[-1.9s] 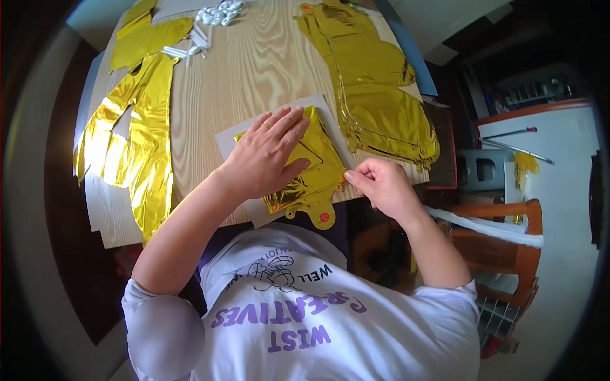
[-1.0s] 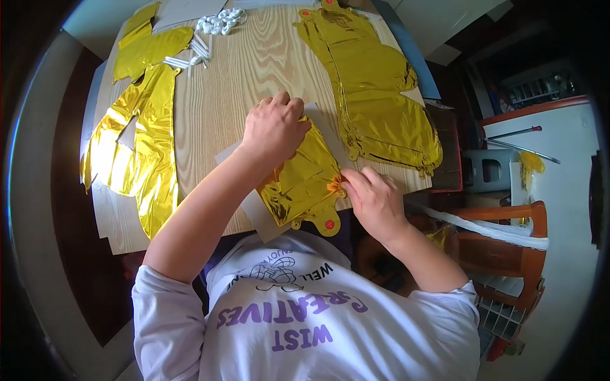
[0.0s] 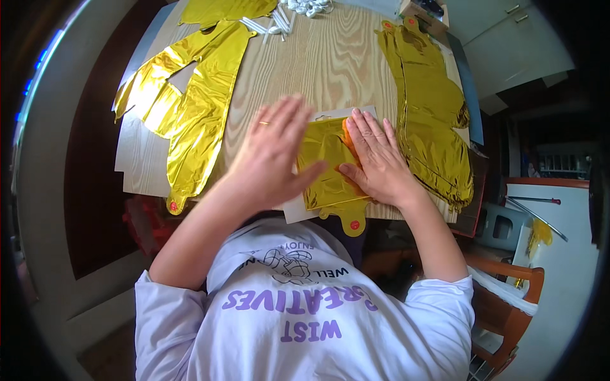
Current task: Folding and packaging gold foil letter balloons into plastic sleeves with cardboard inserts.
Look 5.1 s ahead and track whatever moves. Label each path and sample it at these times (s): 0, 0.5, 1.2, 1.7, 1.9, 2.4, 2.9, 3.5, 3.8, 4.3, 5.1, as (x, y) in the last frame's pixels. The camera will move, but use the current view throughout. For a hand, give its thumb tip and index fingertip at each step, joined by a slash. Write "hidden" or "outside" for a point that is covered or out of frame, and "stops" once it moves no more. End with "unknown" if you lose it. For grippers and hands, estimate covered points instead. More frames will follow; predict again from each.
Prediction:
left hand: (321, 162)/(305, 103) (327, 176)/(310, 120) (306, 163)/(296, 109) (320, 173)/(309, 116) (320, 175)/(310, 115) unknown
right hand: (341, 168)/(352, 118) (333, 163)/(348, 116) (392, 132)/(390, 118) (365, 115)/(363, 111) (367, 121)/(365, 117) (372, 121)/(358, 116) (369, 123)/(355, 117) (367, 117)/(361, 118) (366, 117)/(364, 120) stops

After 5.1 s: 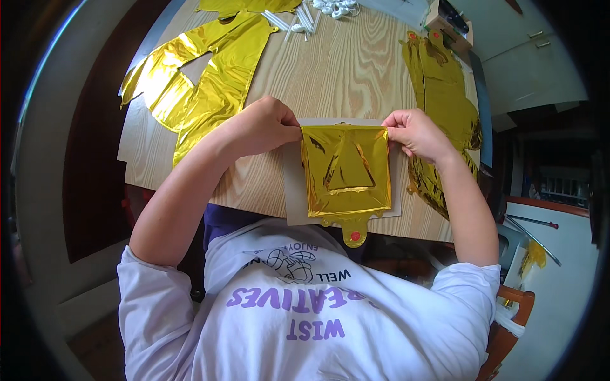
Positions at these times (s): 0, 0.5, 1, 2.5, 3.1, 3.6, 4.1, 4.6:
left hand: (297, 136)/(292, 132) (297, 131)/(289, 131) (298, 129)/(294, 117) (301, 126)/(293, 120) (304, 124)/(306, 115) (299, 126)/(304, 121) (296, 131)/(307, 119) (289, 162)/(308, 143)
right hand: (382, 131)/(382, 134) (385, 134)/(388, 138) (390, 130)/(390, 123) (389, 148)/(392, 138) (394, 151)/(393, 144) (394, 153)/(395, 149) (394, 159)/(394, 149) (363, 184)/(370, 139)

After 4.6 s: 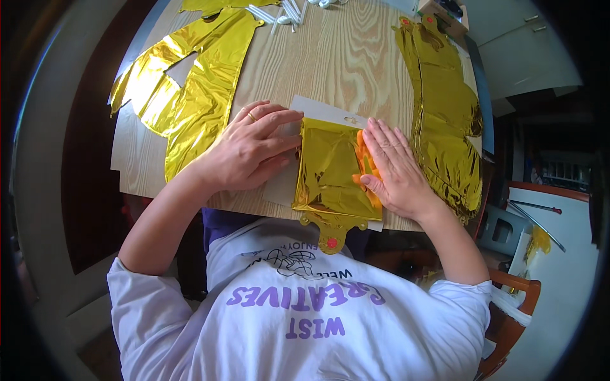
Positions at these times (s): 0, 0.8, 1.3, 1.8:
left hand: (282, 159)/(301, 138) (291, 149)/(293, 107) (311, 124)/(312, 98) (317, 164)/(331, 118)
right hand: (361, 178)/(366, 131) (361, 171)/(368, 128) (369, 139)/(367, 124) (335, 184)/(362, 131)

